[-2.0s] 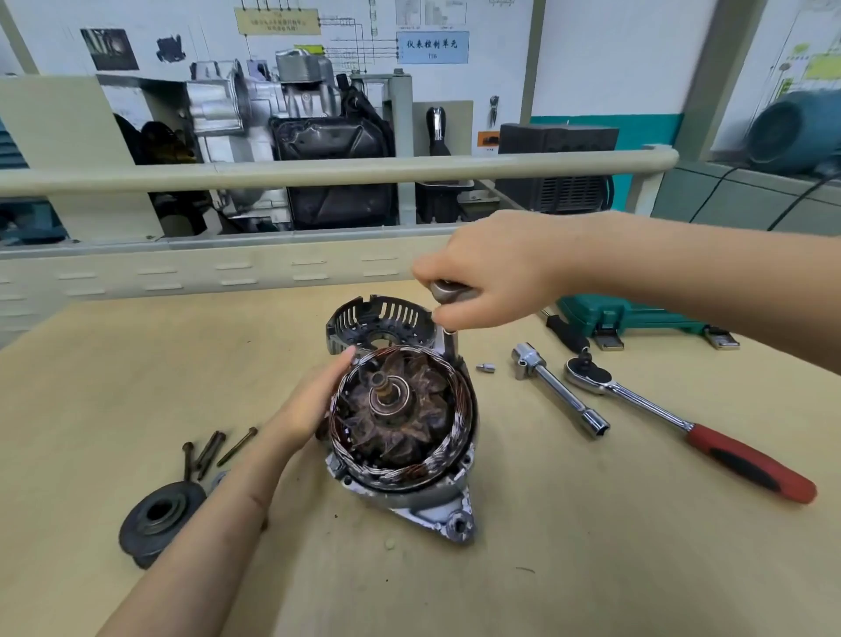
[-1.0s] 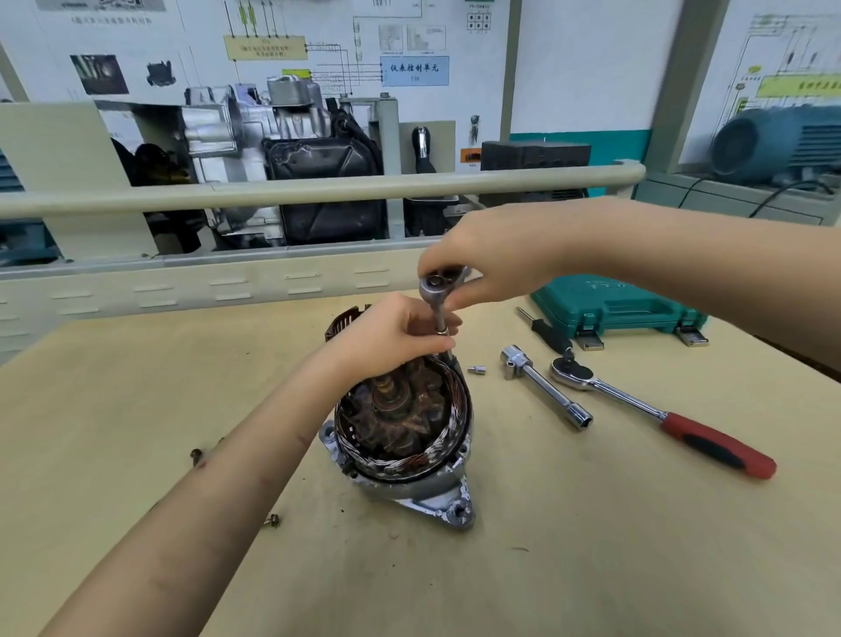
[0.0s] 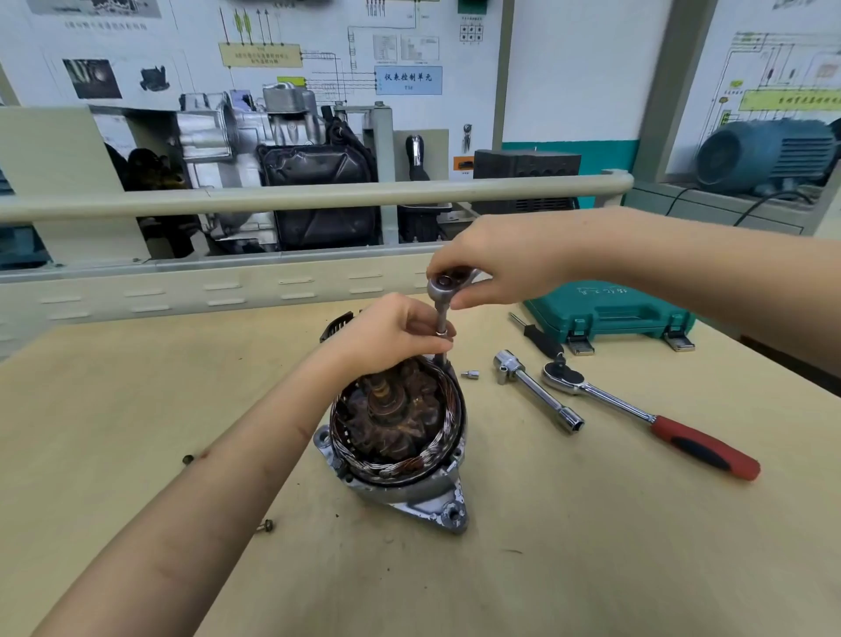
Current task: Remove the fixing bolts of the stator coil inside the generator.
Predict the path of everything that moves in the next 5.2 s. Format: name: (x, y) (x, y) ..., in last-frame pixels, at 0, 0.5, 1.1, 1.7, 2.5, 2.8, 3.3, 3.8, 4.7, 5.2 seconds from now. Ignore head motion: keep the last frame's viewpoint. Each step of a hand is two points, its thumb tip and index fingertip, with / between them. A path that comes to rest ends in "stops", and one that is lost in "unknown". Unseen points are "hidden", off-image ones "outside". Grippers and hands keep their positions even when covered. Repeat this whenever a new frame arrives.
green-handled ratchet wrench with socket extension: (448, 282) (454, 281) (438, 284) (432, 282) (440, 277) (434, 277) (431, 280) (475, 318) (444, 274) (444, 273)
left hand: (450, 348)/(459, 339) (457, 343)/(453, 335) (455, 340)/(438, 340) (451, 340)/(446, 340) (454, 336)/(444, 339) (450, 340)/(447, 336) (452, 336)/(435, 341) (463, 330)/(442, 329) (458, 335)/(445, 335) (454, 336)/(449, 334)
right hand: (440, 304)/(440, 292) (442, 298)/(452, 283) (416, 301)/(449, 280) (416, 295)/(447, 277) (419, 288)/(442, 272) (418, 287)/(430, 278) (413, 290)/(446, 277) (405, 283)/(459, 277) (424, 281)/(462, 279) (431, 283)/(436, 273)

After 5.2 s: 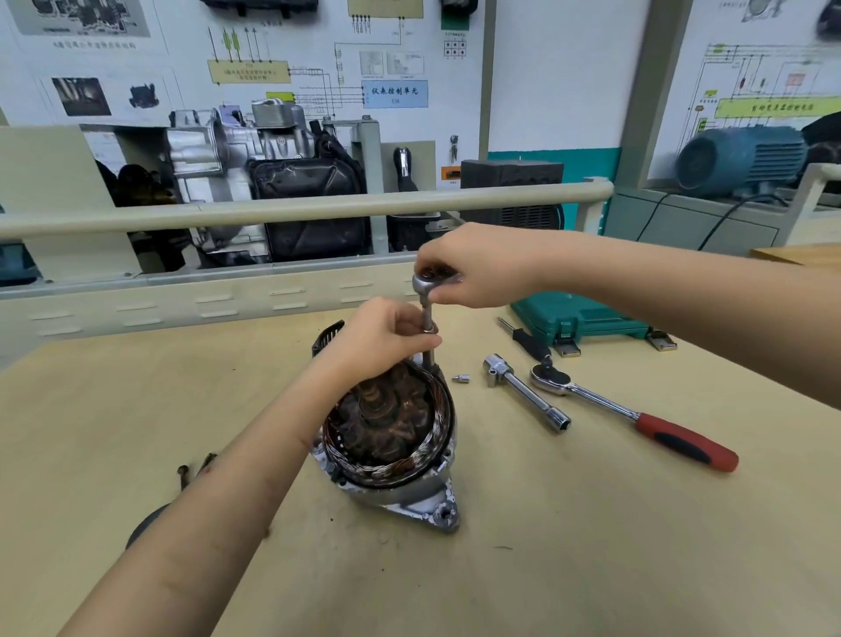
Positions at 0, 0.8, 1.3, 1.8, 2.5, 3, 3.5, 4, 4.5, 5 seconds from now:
green-handled ratchet wrench with socket extension: (430, 280) (424, 284) (471, 313) (427, 278) (428, 280) (421, 280) (465, 319) (420, 288) (421, 285) (488, 321)
right hand: (417, 290)/(422, 280) (404, 296)/(427, 285) (401, 291)/(455, 281) (408, 285)/(432, 278) (413, 285)/(452, 286) (403, 288)/(422, 281) (398, 292)/(450, 284) (406, 295)/(431, 292) (402, 295)/(434, 285) (399, 290)/(448, 284)

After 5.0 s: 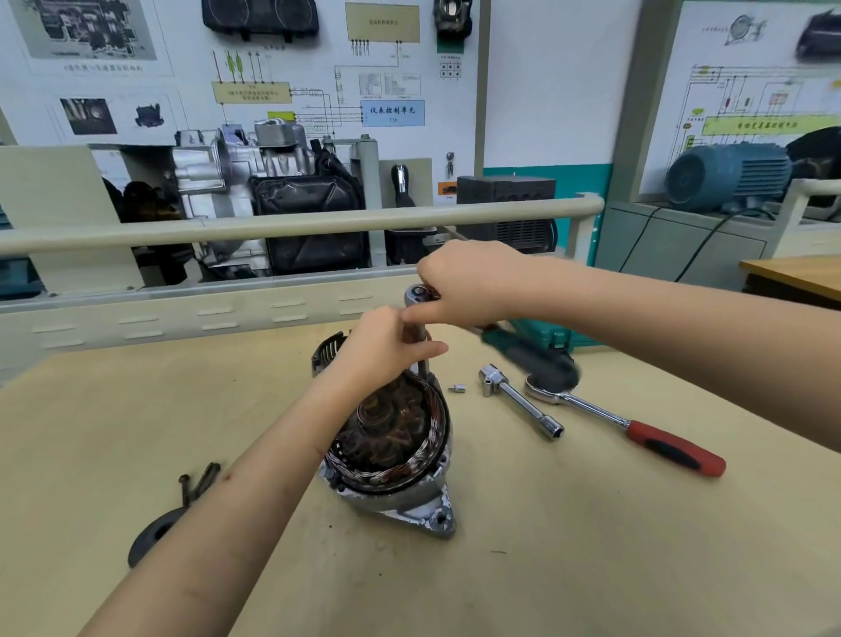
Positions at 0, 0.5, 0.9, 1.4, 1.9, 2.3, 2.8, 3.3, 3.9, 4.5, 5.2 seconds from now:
green-handled ratchet wrench with socket extension: (481, 331) (418, 298) (514, 317) (567, 313) (553, 321) (477, 292) (457, 295) (418, 305) (401, 301) (480, 317) (484, 318)
left hand: (445, 344)/(425, 344) (437, 347)/(423, 352) (440, 365)/(420, 350) (440, 370)/(429, 355) (431, 347)/(428, 349) (413, 366)/(424, 358) (407, 369)/(430, 346) (405, 369)/(432, 357) (429, 354)/(424, 357) (441, 344)/(425, 347) (438, 343)/(420, 349)
right hand: (396, 301)/(442, 296) (408, 308)/(417, 296) (451, 264)/(476, 273) (520, 257)/(538, 271) (505, 269)/(522, 278) (456, 299)/(463, 284) (439, 307)/(441, 287) (414, 321)/(406, 305) (392, 311)/(406, 301) (403, 300)/(449, 295) (399, 299)/(437, 290)

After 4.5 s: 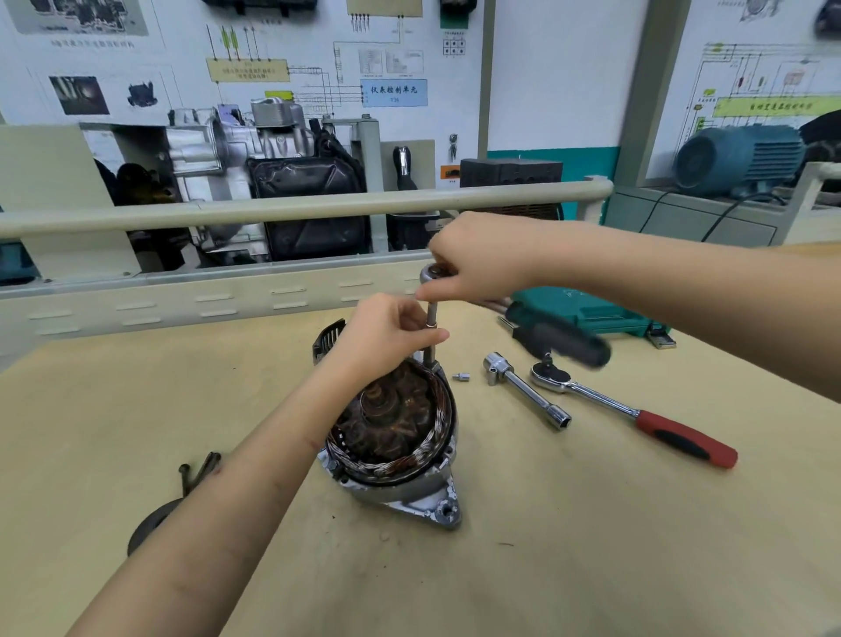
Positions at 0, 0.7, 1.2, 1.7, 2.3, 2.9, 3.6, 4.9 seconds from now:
green-handled ratchet wrench with socket extension: (489, 305) (492, 305) (422, 282) (419, 282) (531, 298) (541, 299) (479, 316) (486, 423)
open alternator body with rotor and stator coil: (392, 427) (392, 427) (392, 427) (392, 427) (392, 427) (392, 427) (392, 427) (411, 435)
dark stator fixing bolt: hidden hidden hidden hidden hidden (343, 327) (262, 489) (262, 489)
left hand: (446, 332)/(430, 336) (444, 331)/(425, 337) (439, 337)/(429, 332) (437, 333)/(427, 333) (451, 365)/(433, 359) (343, 323)/(338, 330) (323, 427)/(309, 395) (410, 509)/(342, 413)
right hand: (408, 286)/(456, 281) (403, 286)/(443, 276) (401, 289)/(432, 284) (405, 288)/(419, 279) (458, 254)/(484, 256) (465, 253)/(486, 252) (407, 281)/(428, 279) (463, 447)/(460, 414)

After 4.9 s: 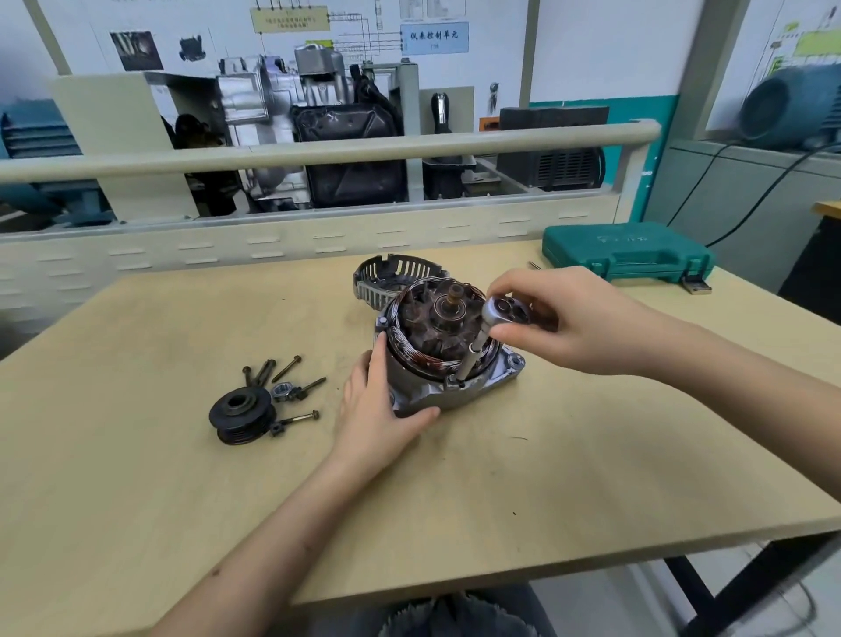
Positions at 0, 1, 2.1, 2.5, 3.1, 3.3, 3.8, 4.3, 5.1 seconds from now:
green-handled ratchet wrench with socket extension: (506, 311) (499, 311) (480, 326) (473, 323) (468, 324) (466, 327) (456, 345) (447, 353) (465, 318)
open alternator body with rotor and stator coil: (440, 345) (441, 330) (433, 342) (439, 328) (431, 321) (429, 340) (425, 342) (425, 338) (443, 336)
left hand: (438, 404)/(380, 321) (475, 357)/(469, 342) (401, 294)/(396, 282) (461, 369)/(458, 362) (474, 364)/(469, 345) (421, 314)/(385, 281) (409, 308)/(404, 291) (452, 381)/(451, 352) (457, 367)/(448, 359)
right hand: (485, 327)/(484, 308) (467, 312)/(503, 302) (461, 336)/(480, 328) (459, 339)/(464, 316) (448, 332)/(450, 312) (442, 330)/(462, 323) (439, 355)/(454, 336) (433, 341)/(411, 318) (449, 337)/(474, 312)

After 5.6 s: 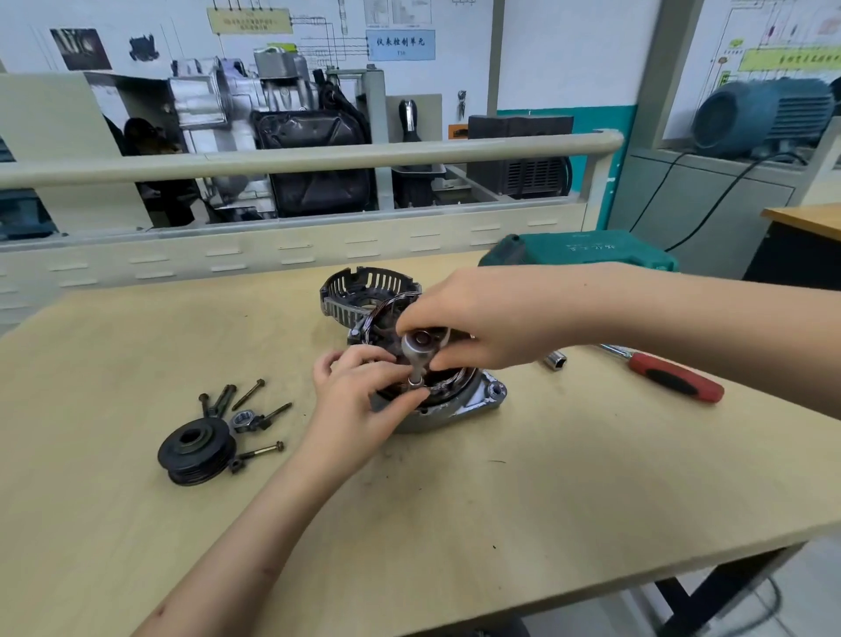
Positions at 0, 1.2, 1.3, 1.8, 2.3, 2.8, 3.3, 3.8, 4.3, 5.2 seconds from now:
green-handled ratchet wrench with socket extension: (424, 341) (413, 338) (517, 385) (426, 332) (496, 381) (428, 340) (498, 375) (419, 330) (482, 374) (427, 328)
left hand: (427, 393)/(416, 384) (426, 384)/(412, 383) (428, 385)/(415, 387) (426, 388)/(425, 372) (435, 381)/(407, 379) (426, 387)/(429, 378) (432, 381)/(421, 374) (430, 382)/(418, 377) (435, 378)/(411, 382) (437, 376)/(415, 374)
right hand: (417, 362)/(420, 339) (392, 350)/(427, 324) (390, 357)/(428, 326) (415, 349)/(437, 331) (398, 351)/(441, 325) (422, 356)/(429, 335) (404, 343)/(446, 326) (401, 347)/(413, 328) (393, 345)/(438, 319) (410, 348)/(420, 323)

